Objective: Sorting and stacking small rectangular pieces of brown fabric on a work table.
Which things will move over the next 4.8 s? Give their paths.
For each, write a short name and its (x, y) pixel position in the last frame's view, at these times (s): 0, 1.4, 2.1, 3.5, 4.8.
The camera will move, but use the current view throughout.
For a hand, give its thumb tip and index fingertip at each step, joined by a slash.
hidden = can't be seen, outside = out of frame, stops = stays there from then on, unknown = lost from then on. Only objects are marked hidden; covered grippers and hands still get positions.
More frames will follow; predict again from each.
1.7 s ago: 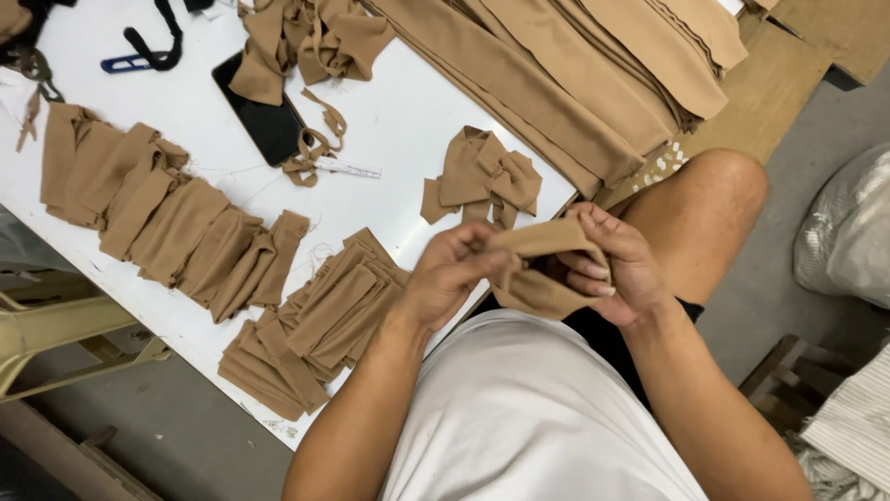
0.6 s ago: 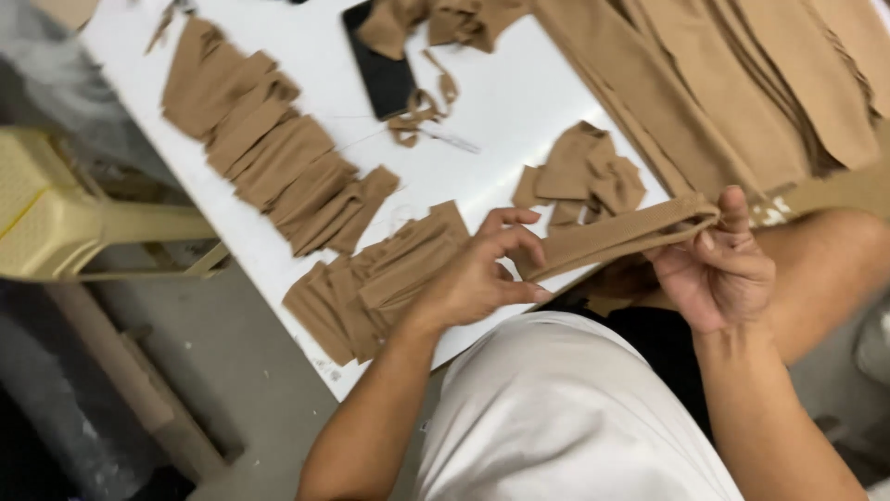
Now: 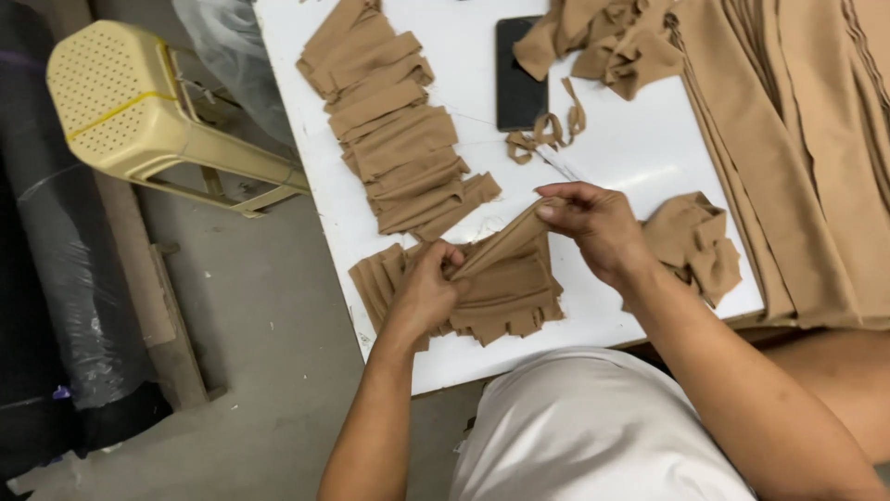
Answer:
brown fabric loop: (501, 242) (472, 208) (501, 283) (509, 277) (509, 277)
brown fabric loop: hidden hidden hidden (694, 210) (772, 345)
left hand: (471, 290)/(462, 269) (413, 216)/(408, 204) (453, 292)/(442, 278) (672, 213)/(674, 210) (785, 350)/(755, 298)
right hand: (534, 213)/(540, 188) (532, 172)/(538, 185) (547, 264)/(551, 250) (713, 280)/(748, 263) (823, 309)/(803, 300)

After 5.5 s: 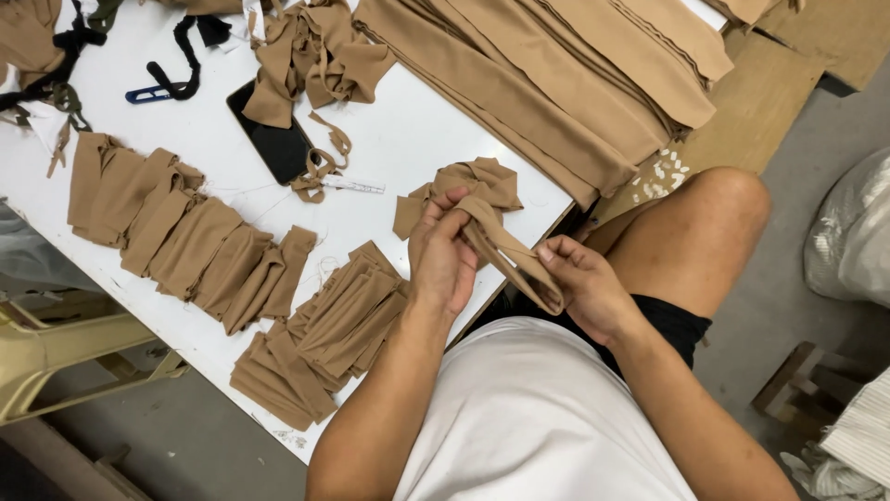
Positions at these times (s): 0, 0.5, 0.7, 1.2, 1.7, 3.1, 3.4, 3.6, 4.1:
brown fabric loop: (509, 253) (556, 282) (578, 288) (566, 280) (533, 268) (440, 244) (450, 238) (476, 261) (503, 259)
left hand: (466, 211)/(464, 190) (505, 250)/(508, 228) (537, 297)/(534, 271) (533, 299)/(527, 263) (479, 241)/(482, 222) (433, 238)/(425, 215) (438, 244)/(434, 204) (457, 253)/(444, 211) (446, 253)/(444, 219)
right hand: (544, 253)/(537, 256) (601, 232)/(587, 222) (642, 216)/(634, 204) (608, 216)/(603, 206) (546, 245)/(537, 242) (750, 267)/(741, 279) (579, 185)/(548, 185) (528, 206)/(465, 245) (567, 214)/(517, 199)

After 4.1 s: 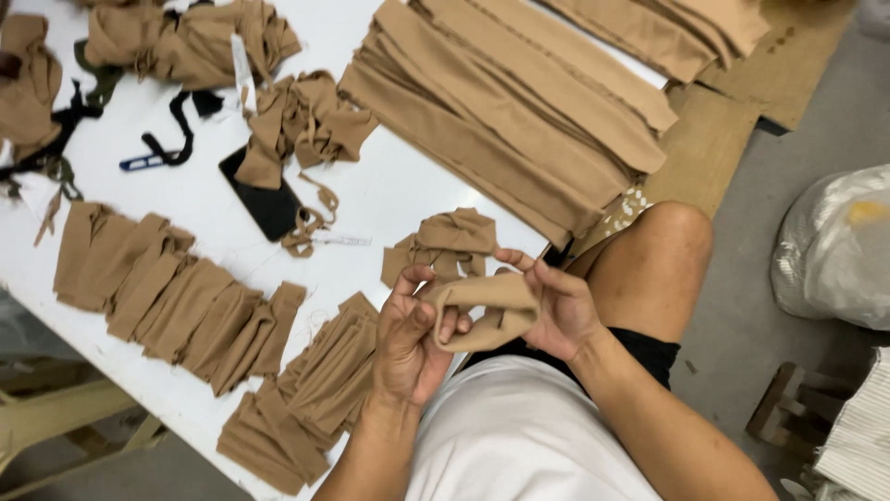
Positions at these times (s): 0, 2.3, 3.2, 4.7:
brown fabric loop: (485, 309) (506, 274) (504, 272) (200, 309)
left hand: (432, 308)/(428, 275) (483, 244)/(481, 253) (468, 284)/(462, 247) (154, 350)/(144, 324)
right hand: (540, 263)/(494, 251) (560, 301)/(539, 259) (564, 251)/(540, 278) (204, 285)/(200, 265)

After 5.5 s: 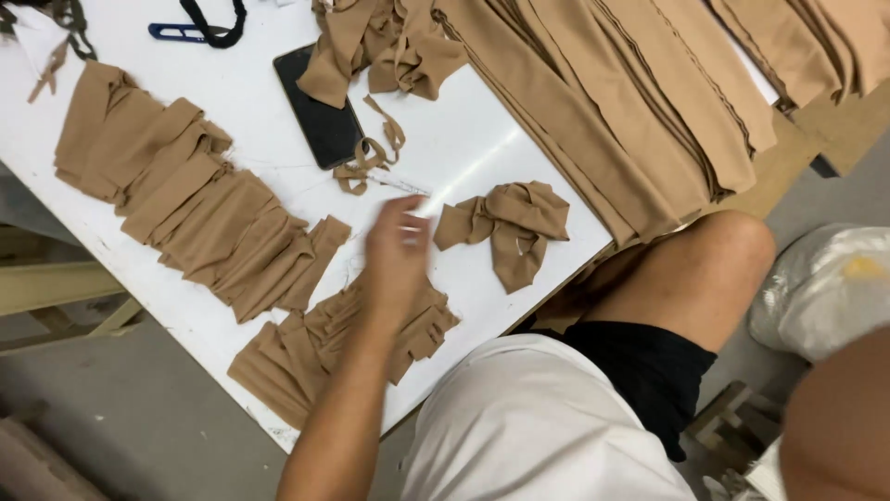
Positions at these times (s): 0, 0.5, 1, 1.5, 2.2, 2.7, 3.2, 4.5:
brown ribbed fabric loop: (526, 205) (525, 201) (606, 231) (586, 246) (488, 333) (446, 345) (417, 367) (285, 404)
left hand: (421, 221)/(417, 203) (524, 216)/(528, 209) (596, 181)/(596, 185) (554, 211)/(553, 223) (446, 330)/(452, 340) (354, 369)/(362, 376) (356, 392)/(359, 376) (298, 441)/(280, 442)
right hand: (820, 61)/(839, 20) (570, 271)/(572, 259) (646, 236)/(584, 220) (604, 278)/(581, 255) (507, 317)/(486, 338) (514, 293)/(502, 294) (484, 327)/(450, 289) (282, 367)/(275, 356)

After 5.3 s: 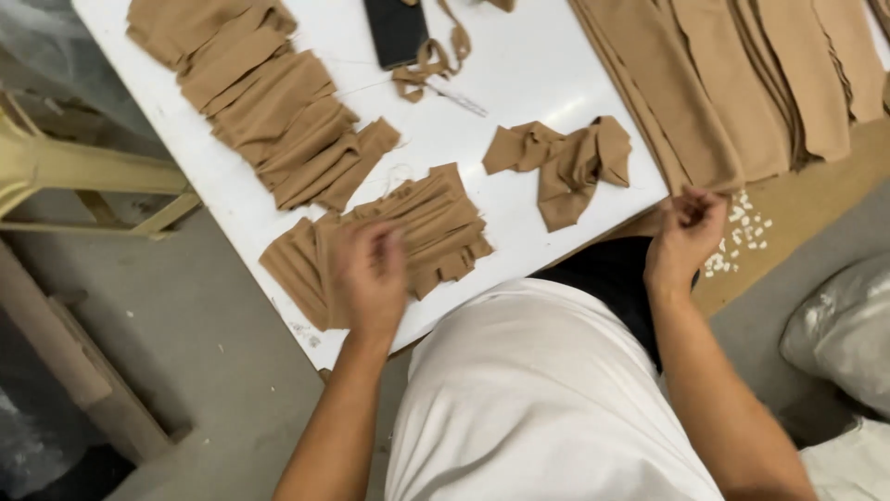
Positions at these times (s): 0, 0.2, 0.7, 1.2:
brown fabric loop: (602, 150) (602, 150) (605, 143) (584, 135)
left hand: (398, 233)/(396, 227) (552, 199)/(547, 188) (610, 129)/(598, 126) (568, 104)/(560, 112)
right hand: (665, 201)/(686, 187) (654, 214)/(676, 205) (633, 211)/(647, 196) (629, 174)/(635, 170)

